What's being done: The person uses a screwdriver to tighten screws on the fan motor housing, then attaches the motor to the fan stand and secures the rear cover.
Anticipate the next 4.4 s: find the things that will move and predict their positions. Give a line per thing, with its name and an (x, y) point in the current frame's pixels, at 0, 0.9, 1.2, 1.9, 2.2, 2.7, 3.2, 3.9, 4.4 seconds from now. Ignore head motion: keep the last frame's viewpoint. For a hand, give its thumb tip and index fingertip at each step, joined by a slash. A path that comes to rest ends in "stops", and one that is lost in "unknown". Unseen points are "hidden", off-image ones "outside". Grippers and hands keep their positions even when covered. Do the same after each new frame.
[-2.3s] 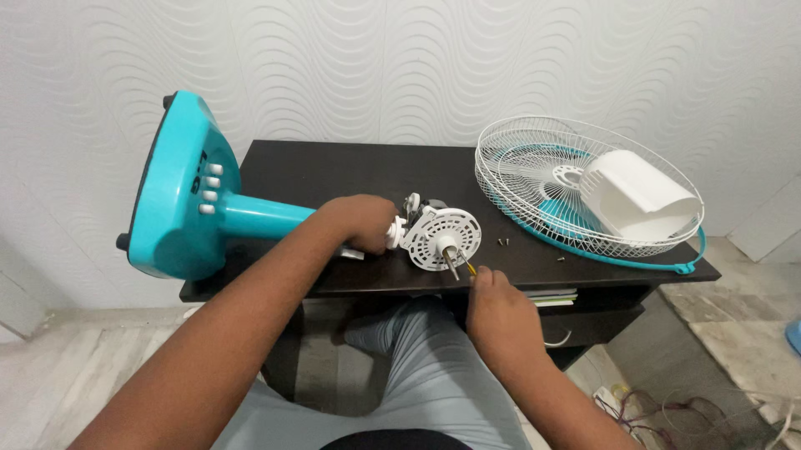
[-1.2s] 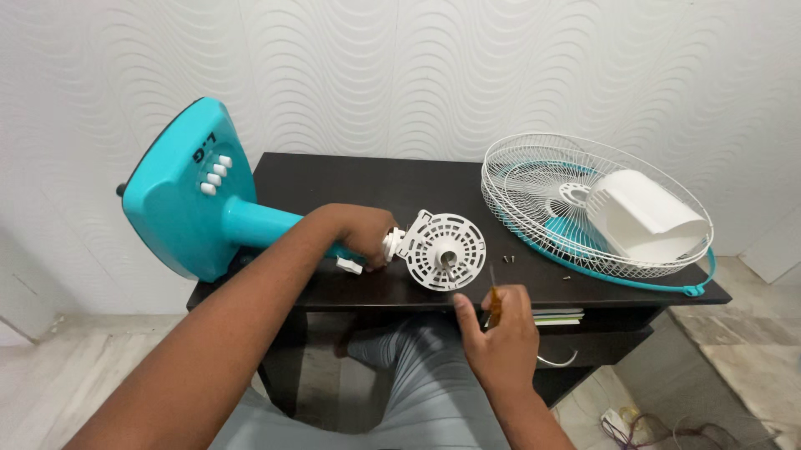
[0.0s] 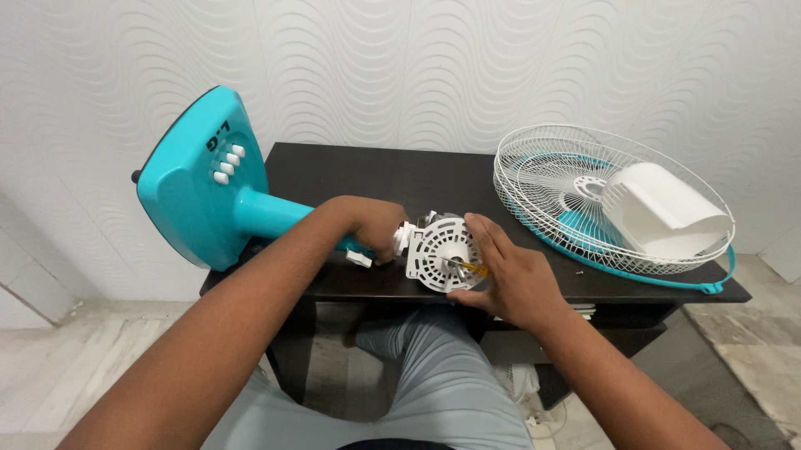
yellow-handled screwdriver: (473, 267) (473, 278) (465, 282) (464, 282) (464, 277) (464, 277) (505, 288) (488, 257) (489, 261)
left hand: (377, 263)/(389, 255) (433, 218)/(397, 260) (428, 199)/(405, 253) (422, 208)/(397, 235) (394, 200)/(381, 212) (437, 252)/(385, 240) (435, 231)/(383, 241) stops
right hand: (452, 301)/(471, 216) (441, 299)/(483, 220) (421, 302)/(479, 224) (424, 290)/(476, 221) (426, 287)/(477, 220) (430, 281)/(477, 220) (512, 299)/(519, 293) (490, 275)/(489, 253) (491, 275)/(492, 256)

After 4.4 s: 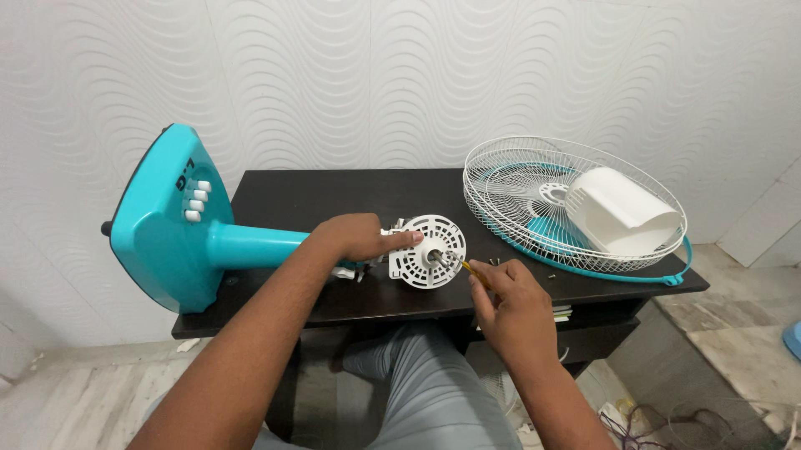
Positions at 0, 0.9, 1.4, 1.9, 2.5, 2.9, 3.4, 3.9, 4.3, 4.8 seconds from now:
yellow-handled screwdriver: (469, 267) (464, 271) (463, 276) (464, 281) (463, 280) (458, 279) (461, 278) (461, 280) (456, 278) (459, 272)
right hand: (472, 281)/(471, 262) (468, 284)/(475, 279) (466, 281)/(470, 277) (469, 287)/(468, 291) (475, 279)/(456, 287) (467, 301)/(468, 280) (469, 279)/(456, 289) (460, 284)/(462, 279) (463, 299)/(466, 296) (463, 272)/(454, 290)

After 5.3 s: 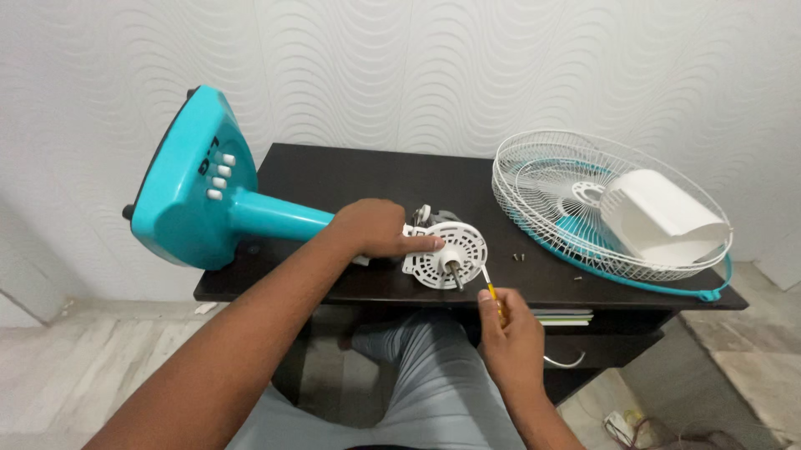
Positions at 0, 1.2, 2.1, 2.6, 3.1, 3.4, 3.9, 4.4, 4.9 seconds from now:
yellow-handled screwdriver: (493, 294) hidden hidden (568, 313) (592, 280) (592, 280) (517, 295) (483, 274) (479, 277)
left hand: (440, 247)/(381, 248) (438, 209)/(392, 249) (439, 219)/(395, 253) (440, 218)/(391, 254) (444, 219)/(395, 253) (443, 219)/(393, 253) (444, 222)/(389, 251) stops
right hand: (487, 296)/(488, 302) (469, 240)/(465, 238) (475, 243)/(474, 250) (556, 300)/(555, 312) (586, 285)/(592, 275) (582, 281)/(593, 274) (492, 290)/(498, 281) (455, 265)/(462, 260) (452, 264)/(461, 264)

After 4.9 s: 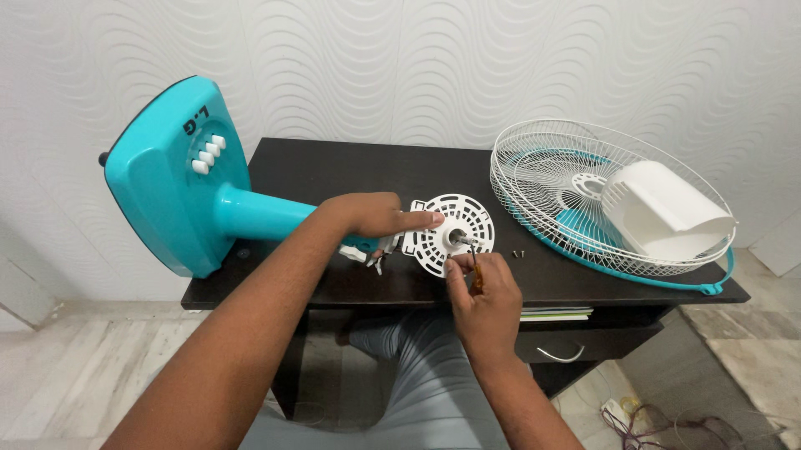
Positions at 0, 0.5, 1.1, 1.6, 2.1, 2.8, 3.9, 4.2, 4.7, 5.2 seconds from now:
yellow-handled screwdriver: (477, 275) (477, 271) (472, 274) (462, 270) (470, 274) (482, 296) (479, 295) (479, 294) (472, 292) (474, 290)
right hand: (449, 262)/(458, 262) (446, 254)/(460, 254) (450, 261)/(458, 257) (449, 263)/(458, 258) (450, 257)/(457, 262) (476, 318)/(467, 284) (468, 296)/(477, 279) (471, 301)/(477, 278) (466, 304)/(469, 281) (465, 298)/(470, 278)

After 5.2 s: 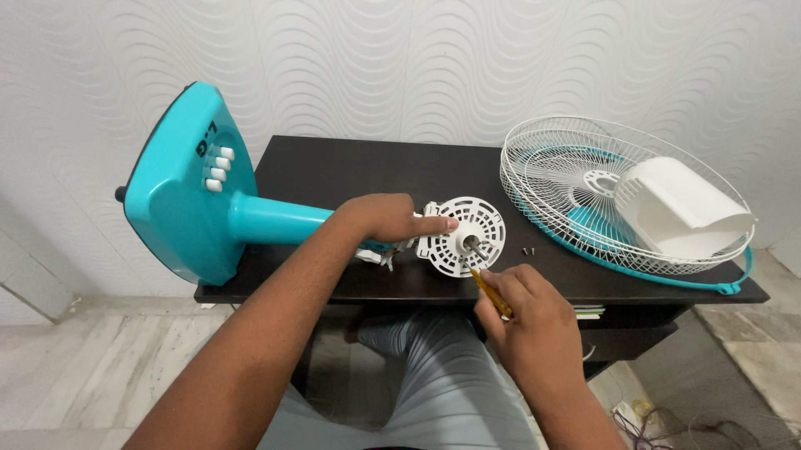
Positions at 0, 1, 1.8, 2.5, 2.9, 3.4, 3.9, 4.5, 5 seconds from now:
teal table fan body with white motor housing: (260, 219) (257, 226) (260, 224) (255, 227) (262, 234) stops
right hand: (478, 296)/(484, 277) (488, 287)/(499, 299) (479, 293)/(487, 294) (477, 294)/(477, 295) (478, 303)/(493, 298) (485, 296)/(477, 301) (475, 300)/(480, 298) (478, 294)/(482, 289) (489, 291)/(473, 295)

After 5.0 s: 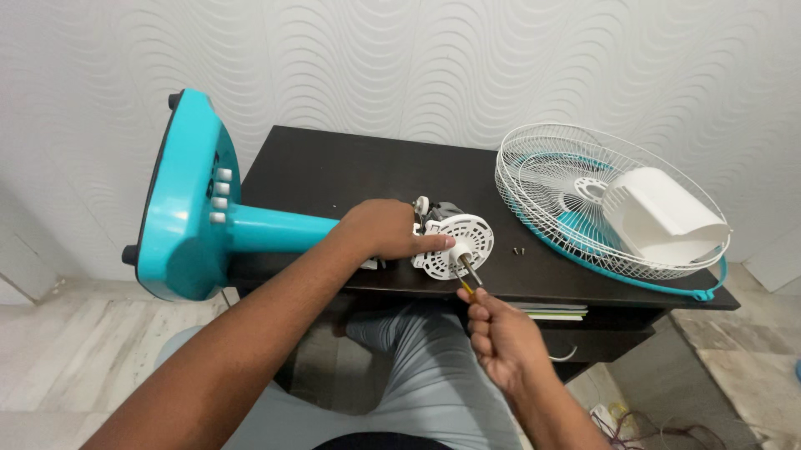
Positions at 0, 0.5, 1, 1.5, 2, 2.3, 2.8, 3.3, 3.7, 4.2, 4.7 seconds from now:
yellow-handled screwdriver: (467, 288) (462, 284) (463, 290) (461, 283) (458, 283) stops
left hand: (451, 247)/(411, 240) (451, 245)/(404, 240) (452, 248)/(403, 242) (450, 245)/(402, 237) (448, 251)/(398, 243) (445, 248)/(392, 242) (446, 246)/(391, 241) (445, 247)/(390, 240) (445, 247)/(398, 233) (444, 247)/(391, 239) (444, 247)/(388, 240)
right hand: (479, 294)/(463, 297) (460, 307)/(470, 290) (471, 292)/(458, 291) (463, 310)/(469, 286) (463, 286)/(455, 292) (472, 284)/(452, 286) (462, 312)/(464, 278) (464, 286)/(446, 285) (461, 290)/(466, 286) (456, 293)/(458, 284) (461, 289)/(446, 288)

